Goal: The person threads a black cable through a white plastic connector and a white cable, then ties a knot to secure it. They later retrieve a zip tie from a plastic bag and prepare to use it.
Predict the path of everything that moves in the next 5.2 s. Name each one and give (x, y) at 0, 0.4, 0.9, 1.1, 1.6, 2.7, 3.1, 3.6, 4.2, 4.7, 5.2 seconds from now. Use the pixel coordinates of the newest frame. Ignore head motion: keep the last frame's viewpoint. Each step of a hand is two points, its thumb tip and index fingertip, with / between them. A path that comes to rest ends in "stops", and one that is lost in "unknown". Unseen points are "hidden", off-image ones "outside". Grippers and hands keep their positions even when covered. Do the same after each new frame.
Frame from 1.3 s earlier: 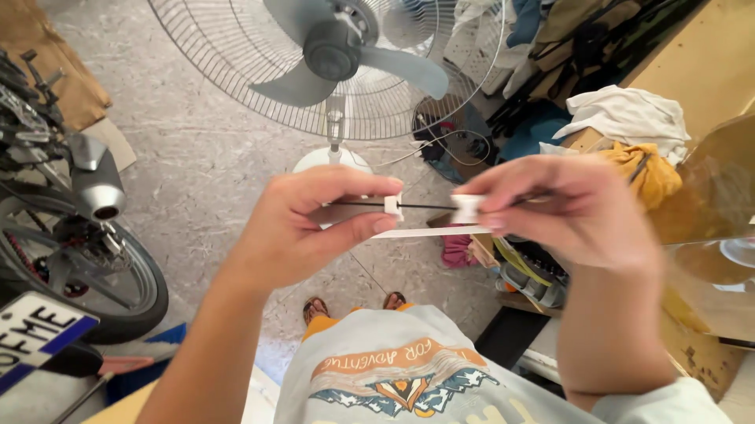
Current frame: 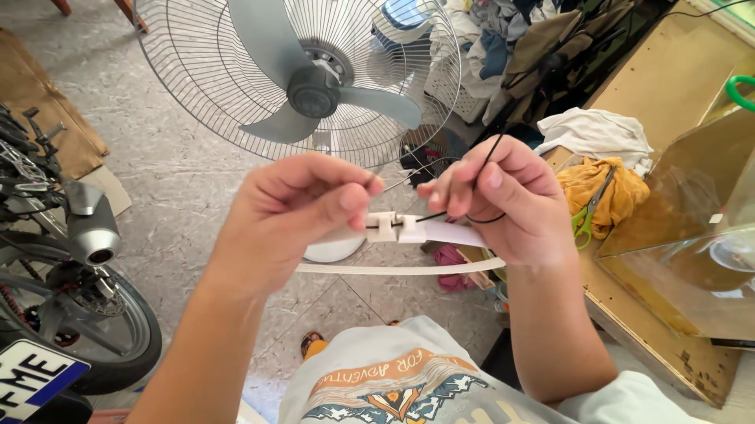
white plastic fan guard ring: (401, 241) (405, 242) (419, 249) (408, 241) (414, 248) (426, 239) (440, 258) (451, 241) (330, 251) (333, 293) (318, 318)
black zip tie: (434, 216) (441, 217) (435, 223) (432, 220) (437, 194) (435, 196) (452, 201) (458, 212) (375, 210) (419, 304) (384, 418)
left hand: (351, 197)/(359, 184) (383, 194)/(393, 186) (405, 201)/(413, 205) (407, 204)/(410, 208) (407, 210)/(411, 212) (412, 210)/(431, 198) (428, 224)/(437, 220) (436, 229)/(432, 235) (333, 231)/(335, 206) (314, 331)/(319, 322) (350, 412)/(339, 394)
right hand: (497, 174)/(480, 174) (530, 148)/(484, 155) (492, 166)/(480, 162) (477, 171)/(473, 169) (475, 176)/(479, 170) (456, 198)/(448, 170) (478, 190)/(469, 179) (474, 215)/(466, 201) (391, 205)/(390, 190) (472, 217)/(468, 238) (366, 341)/(366, 339)

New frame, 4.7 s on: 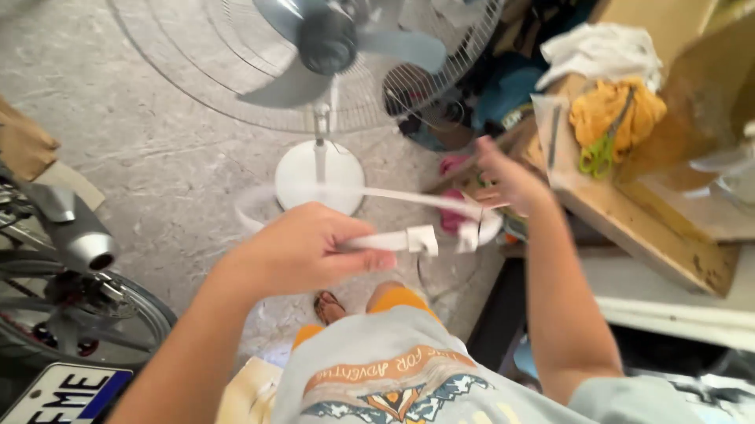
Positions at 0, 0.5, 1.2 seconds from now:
white plastic fan guard ring: (389, 230) (372, 259) (484, 309)
black zip tie: (478, 224) (452, 333) (452, 312)
left hand: (382, 267)/(379, 260) (422, 333)/(405, 321) (367, 305)/(357, 304)
right hand: (487, 141)/(481, 165) (392, 282)/(390, 280) (698, 178)/(692, 154)

